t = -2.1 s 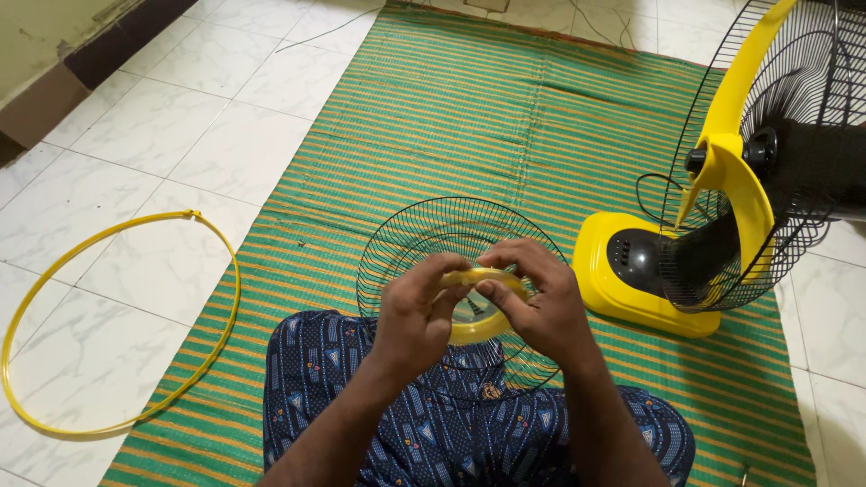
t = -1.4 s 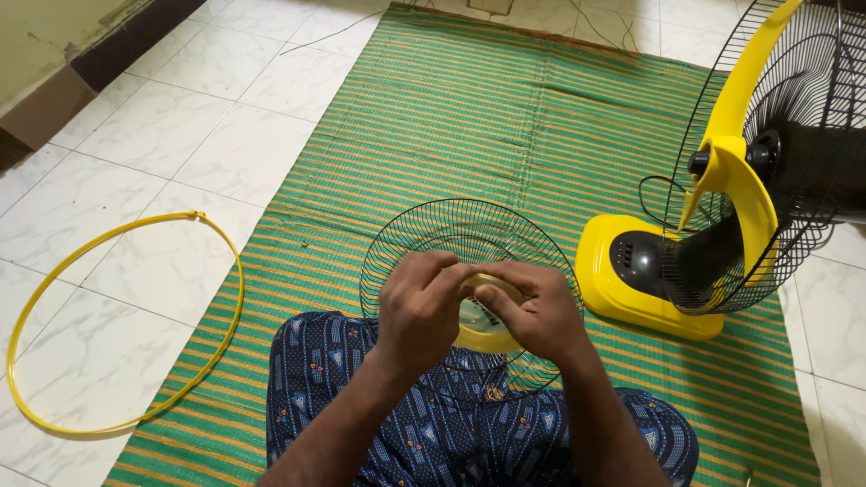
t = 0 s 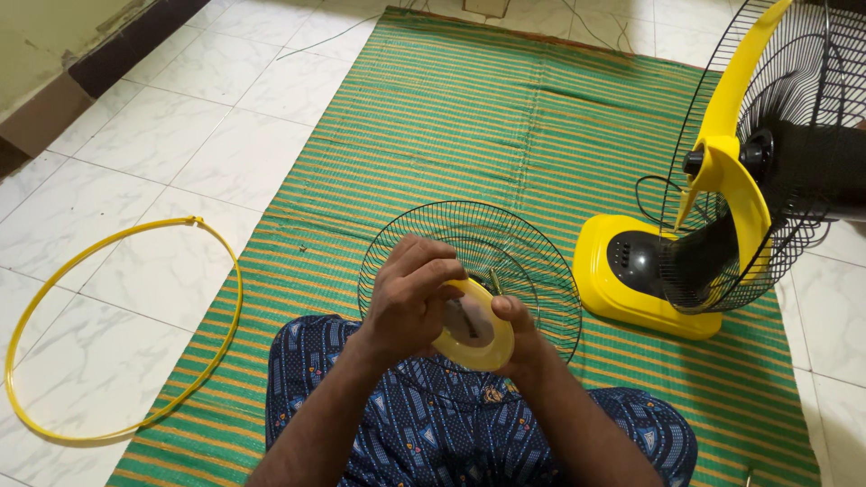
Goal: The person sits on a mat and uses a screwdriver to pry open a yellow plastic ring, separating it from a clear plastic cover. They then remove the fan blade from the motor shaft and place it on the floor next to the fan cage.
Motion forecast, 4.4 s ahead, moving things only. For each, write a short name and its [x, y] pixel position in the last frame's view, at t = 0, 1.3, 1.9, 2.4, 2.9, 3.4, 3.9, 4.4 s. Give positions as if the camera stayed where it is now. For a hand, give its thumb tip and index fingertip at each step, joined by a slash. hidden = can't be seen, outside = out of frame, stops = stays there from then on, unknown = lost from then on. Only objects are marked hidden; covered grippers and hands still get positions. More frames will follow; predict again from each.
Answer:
small yellow plastic ring: [475, 322] [466, 333] [468, 340] [478, 326] [475, 318] [480, 327] [478, 338] [476, 336]
clear round plastic cover: [470, 325] [461, 336] [466, 343] [474, 329] [468, 321] [476, 329] [472, 341] [473, 337]
left hand: [458, 286]/[460, 272] [465, 289]/[470, 277] [473, 305]/[481, 291] [481, 296]/[482, 271] [474, 287]/[483, 275] [481, 298]/[489, 283] [475, 309]/[476, 290] [474, 304]/[478, 288]
right hand: [500, 297]/[432, 295] [492, 284]/[442, 292] [500, 294]/[451, 268] [513, 299]/[455, 266] [507, 324]/[461, 249] [517, 311]/[449, 286] [509, 338]/[449, 272] [516, 319]/[452, 282]

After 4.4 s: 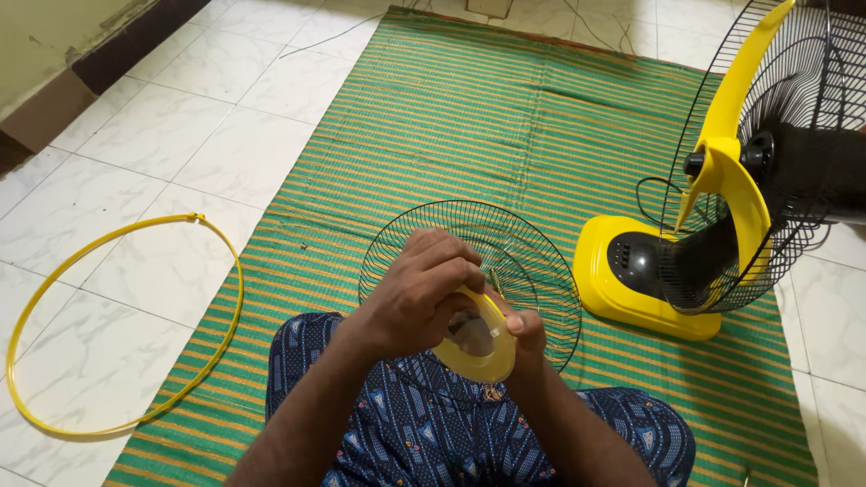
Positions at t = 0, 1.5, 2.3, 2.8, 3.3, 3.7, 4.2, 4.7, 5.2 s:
small yellow plastic ring: [475, 333] [461, 333] [468, 331] [486, 301] [493, 297] [498, 293] [548, 249] [489, 259] [416, 274]
clear round plastic cover: [472, 334] [458, 334] [466, 331] [486, 303] [493, 301] [489, 303] [437, 248] [452, 264] [434, 279]
left hand: [473, 301]/[477, 285] [472, 290]/[484, 274] [475, 299]/[492, 281] [472, 279]/[474, 237] [463, 266]/[462, 234] [466, 264]/[464, 238] [400, 247]/[380, 238] [426, 287]/[410, 265] [392, 298]/[387, 284]
right hand: [515, 317]/[451, 280] [513, 308]/[442, 297] [519, 306]/[449, 276] [542, 303]/[472, 247] [548, 311]/[485, 230] [553, 308]/[495, 227] [619, 248]/[564, 192] [544, 233]/[512, 224] [444, 278]/[447, 251]

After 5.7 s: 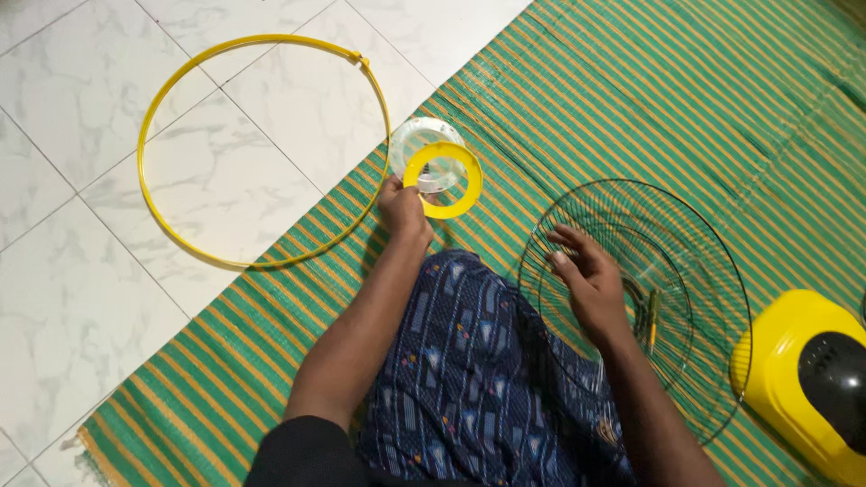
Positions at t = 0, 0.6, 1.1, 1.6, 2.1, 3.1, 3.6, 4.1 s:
small yellow plastic ring: [442, 180] [408, 187] [398, 190] [398, 158] [394, 162] [397, 153] [356, 163] [356, 163]
black wire front fan grille: [631, 311] [631, 311] [631, 311] [631, 311] [631, 311] [622, 320] [609, 321] [621, 328]
tiny dark screw: [451, 167] [451, 167] [456, 155] [462, 157] [439, 125] hidden hidden hidden
left hand: [418, 185]/[411, 168] [379, 177]/[390, 170] [377, 172]/[392, 156] [377, 171]/[384, 159] [369, 171]/[377, 161] [383, 162]/[380, 154] [435, 201]/[435, 191] [524, 252]/[518, 248]
right hand: [556, 255]/[558, 228] [476, 162]/[472, 137] [459, 156]/[461, 154] [465, 163]/[464, 161] [447, 124]/[446, 116] [703, 371]/[747, 365] [712, 371]/[769, 384] [644, 343]/[653, 334]

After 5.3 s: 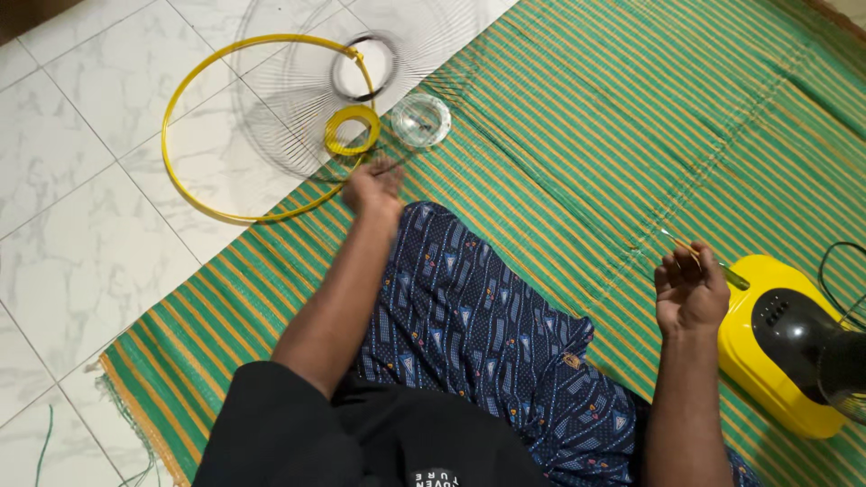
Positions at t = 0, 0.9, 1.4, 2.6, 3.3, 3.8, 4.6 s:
black wire front fan grille: [363, 68] [288, 144] [337, 135] stops
yellow screwdriver: [704, 260] [706, 271] [636, 253] hidden hidden outside outside
yellow and black table fan: [805, 345] [805, 345] [805, 345] outside outside outside outside
left hand: [374, 161]/[377, 157] [347, 187]/[346, 186] [666, 215]/[691, 236] outside outside outside outside
right hand: [711, 252]/[698, 247] [729, 268]/[719, 251] [664, 271]/[692, 234] outside outside outside outside

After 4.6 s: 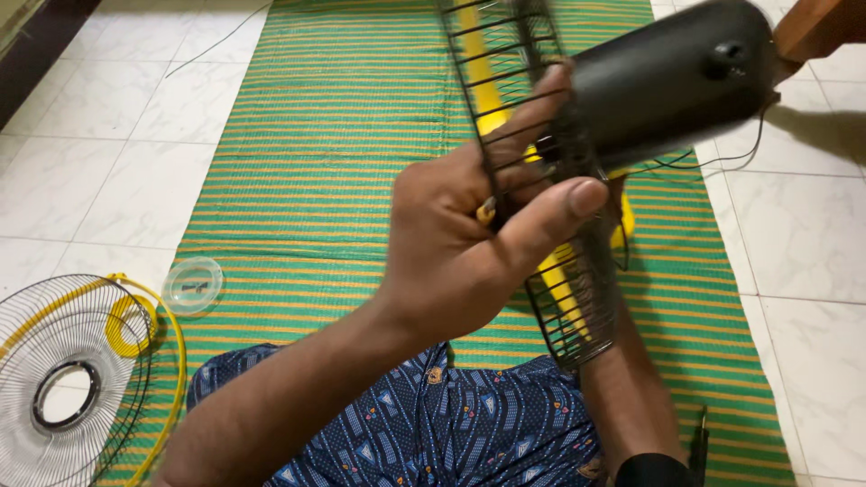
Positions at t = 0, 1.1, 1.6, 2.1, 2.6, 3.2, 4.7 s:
yellow screwdriver: [486, 211] [394, 253] [425, 174] [394, 164] [323, 232] [540, 294] [570, 421]
yellow and black table fan: [575, 162] [447, 170] [448, 155] [461, 153] [456, 157] [456, 157] [430, 154]
left hand: [598, 200]/[577, 164] [478, 218]/[464, 225] [511, 138]/[498, 114] [488, 131]/[470, 143] [364, 183]/[406, 194] [518, 274]/[553, 253] [378, 205]/[367, 188]
right hand: [616, 133]/[577, 89] [536, 137]/[493, 124] [540, 135]/[508, 135] [537, 152]/[544, 126] [616, 229]/[605, 220] [522, 332]/[535, 306] [388, 243]/[399, 194]

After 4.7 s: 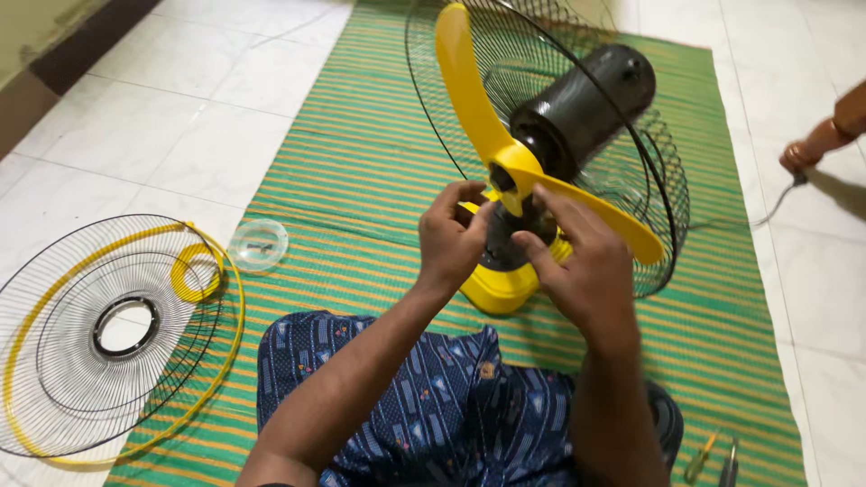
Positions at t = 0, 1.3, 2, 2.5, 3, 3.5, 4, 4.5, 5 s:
left hand: [492, 204]/[483, 186] [517, 191]/[500, 181] [511, 189]/[506, 184] [518, 194]/[496, 187] [506, 179]/[502, 189] [524, 196]/[504, 186] [511, 176]/[513, 188] [520, 196]/[500, 188] [496, 174]/[510, 211]
right hand: [517, 243]/[536, 198] [543, 201]/[541, 181] [549, 201]/[546, 182] stops

